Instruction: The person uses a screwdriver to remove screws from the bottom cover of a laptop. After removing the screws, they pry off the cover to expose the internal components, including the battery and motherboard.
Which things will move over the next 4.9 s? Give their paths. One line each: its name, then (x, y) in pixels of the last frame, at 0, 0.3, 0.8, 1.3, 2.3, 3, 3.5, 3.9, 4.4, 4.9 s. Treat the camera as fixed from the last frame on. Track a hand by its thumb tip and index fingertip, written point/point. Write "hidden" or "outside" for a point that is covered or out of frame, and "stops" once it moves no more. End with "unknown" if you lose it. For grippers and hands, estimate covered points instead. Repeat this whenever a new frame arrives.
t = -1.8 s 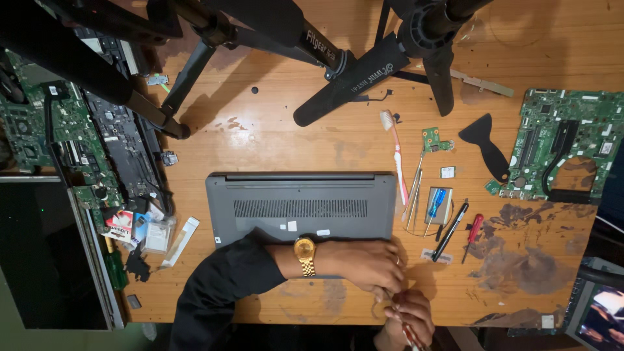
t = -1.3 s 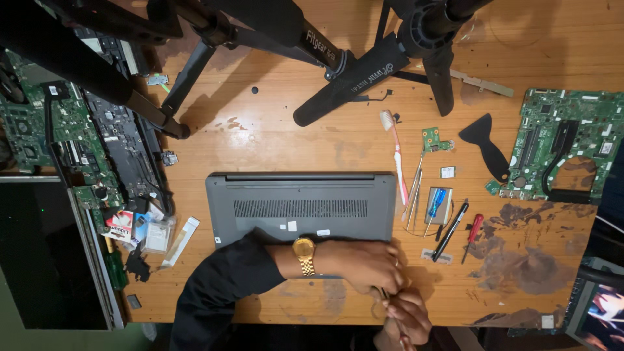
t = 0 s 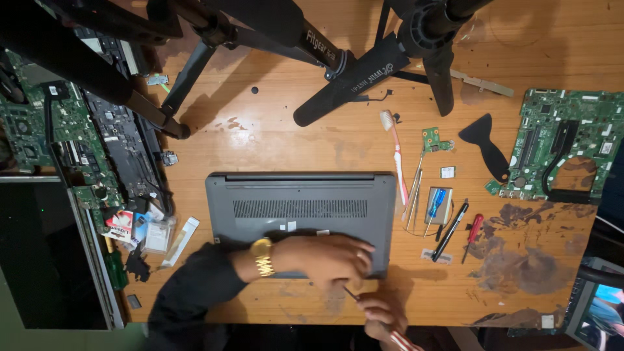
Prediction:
white-capped screwdriver: (382, 325) (352, 324) (344, 327) (341, 326) (339, 327) (337, 327) (337, 329) (334, 329) (349, 329) (337, 329)
left hand: (339, 287)/(345, 287) (329, 292)/(332, 292) (329, 297)/(330, 293) (330, 295)/(332, 287) (324, 301)/(324, 296) (325, 302)/(331, 289) (325, 306)/(332, 298) (322, 305)/(332, 295) (331, 306)/(332, 301) (322, 307)/(334, 297)
right hand: (384, 329)/(368, 311) (341, 311)/(341, 300) (330, 306)/(335, 304) (326, 313)/(334, 309) (332, 317)/(333, 312) (328, 323)/(330, 313) (332, 328)/(331, 316) (328, 331)/(333, 316) (333, 329)/(350, 324) (332, 338)/(342, 331)

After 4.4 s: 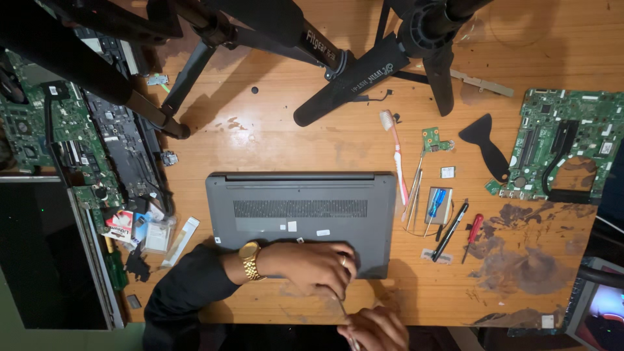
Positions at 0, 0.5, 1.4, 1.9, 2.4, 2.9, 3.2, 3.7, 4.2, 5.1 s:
gray laptop: (300, 224) (300, 224) (300, 225) (300, 197) stops
white-capped screwdriver: (349, 330) (337, 329) (341, 328) (346, 306) (356, 307) (355, 310) (371, 321) (402, 296) (302, 295) (276, 319)
left hand: (331, 306)/(332, 302) (322, 308)/(334, 298) (320, 280)/(348, 278) (320, 254)/(352, 251) (338, 271)/(342, 273) (339, 277)/(336, 269) (340, 271)/(341, 266) (260, 256)/(268, 255) (280, 272)/(287, 260) (279, 270)/(279, 267)
right hand: (333, 329)/(351, 325) (332, 339)/(342, 332) (332, 344)/(341, 332) (336, 311)/(343, 296) (347, 309)/(349, 295) (343, 314)/(346, 294) (355, 326)/(358, 310) (391, 303)/(390, 288) (292, 299)/(300, 288) (271, 318)/(270, 309)

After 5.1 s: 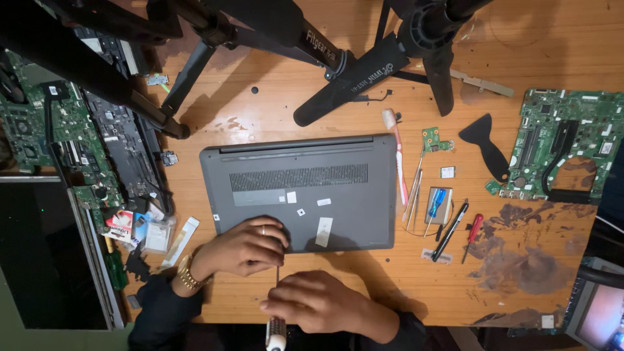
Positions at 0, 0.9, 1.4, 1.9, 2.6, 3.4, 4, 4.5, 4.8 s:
white-capped screwdriver: (277, 317) (272, 316) (264, 317) (268, 317) (268, 312) (267, 318) (273, 320) (281, 317) (278, 319)
left hand: (280, 269)/(280, 265) (276, 270)/(279, 265) (276, 270)/(278, 265) (279, 268)/(278, 263) (277, 265)/(277, 262) (276, 270)/(277, 266) (279, 269)/(275, 265) (277, 262)/(279, 257) (240, 260)/(245, 254)
right hand: (272, 316)/(271, 307) (262, 316)/(264, 302) (261, 326)/(260, 312) (264, 321)/(256, 309) (269, 307)/(259, 298) (263, 320)/(256, 311) (264, 319)/(259, 311) (279, 342)/(275, 332) (273, 332)/(272, 321)

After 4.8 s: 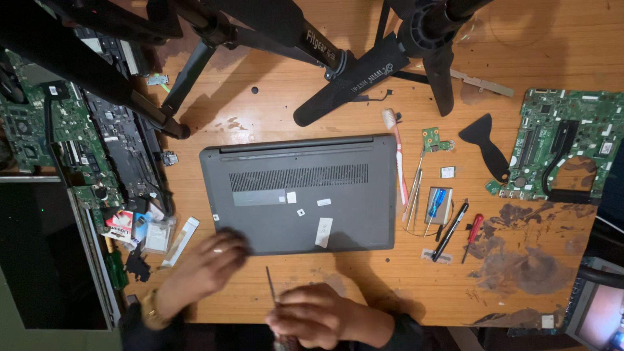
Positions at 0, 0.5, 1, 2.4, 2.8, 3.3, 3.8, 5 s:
white-capped screwdriver: (278, 320) (202, 308) (192, 316) (189, 313) (188, 313) (187, 316) (187, 316) (205, 307)
left hand: (239, 261)/(244, 254) (218, 271)/(224, 255) (224, 270)/(222, 267) (218, 277)/(226, 267) (218, 281)/(228, 264) (222, 274)/(230, 266) (221, 276)/(224, 268) (228, 267)/(229, 259)
right hand: (272, 333)/(271, 322) (212, 306)/(200, 297) (194, 324)/(188, 308) (195, 322)/(187, 304) (193, 315)/(184, 298) (196, 315)/(185, 305) (197, 331)/(183, 308) (198, 298)/(197, 296)

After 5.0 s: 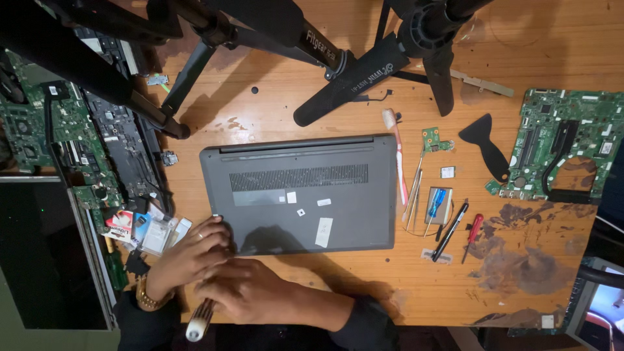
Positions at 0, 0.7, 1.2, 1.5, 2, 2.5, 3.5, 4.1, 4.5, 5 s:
white-capped screwdriver: (206, 307) (183, 258) (160, 269) (159, 276) (170, 274) (165, 284) (155, 278) (155, 184) (148, 181) (141, 185)
left hand: (228, 267)/(230, 259) (199, 222)/(201, 210) (197, 239)/(214, 219) (168, 249)/(203, 223) (204, 232)/(214, 215) (175, 228)/(162, 229) (165, 232)/(158, 231) (197, 171)/(191, 166) (195, 166)/(188, 160) (193, 173)/(177, 154)
right hand: (199, 297)/(198, 296) (183, 255)/(177, 243) (172, 248)/(143, 249) (173, 256)/(146, 261) (173, 275)/(167, 261) (165, 279)/(161, 265) (163, 261)/(155, 261) (181, 180)/(150, 168) (162, 188)/(152, 162) (156, 193)/(138, 170)

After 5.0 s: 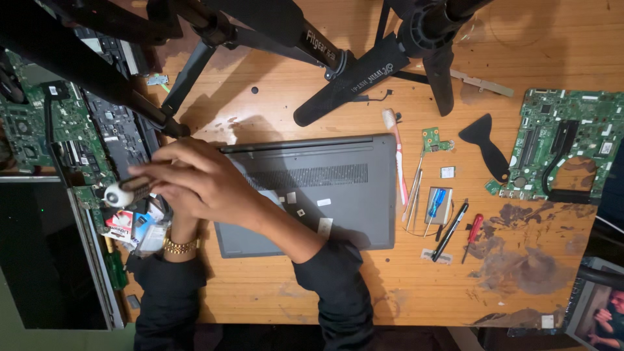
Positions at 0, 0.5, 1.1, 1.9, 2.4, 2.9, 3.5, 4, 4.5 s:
white-capped screwdriver: (139, 185) (147, 189) (151, 175) (156, 212) (276, 217) (299, 190) (292, 190) (284, 190) (291, 182)
left hand: (192, 173)/(176, 154) (196, 171)/(186, 155) (203, 172)/(191, 160) (203, 173)/(195, 167) (177, 169)/(171, 170) (288, 174)/(290, 157) (287, 167)/(291, 157) (293, 174)/(295, 157) (293, 172)/(297, 157)
right hand: (154, 194)/(137, 170) (160, 195)/(144, 168) (168, 185)/(152, 159) (161, 204)/(153, 190) (261, 206)/(266, 190) (297, 177)/(293, 165) (293, 179)/(284, 163) (290, 184)/(283, 167) (296, 181)/(292, 155)

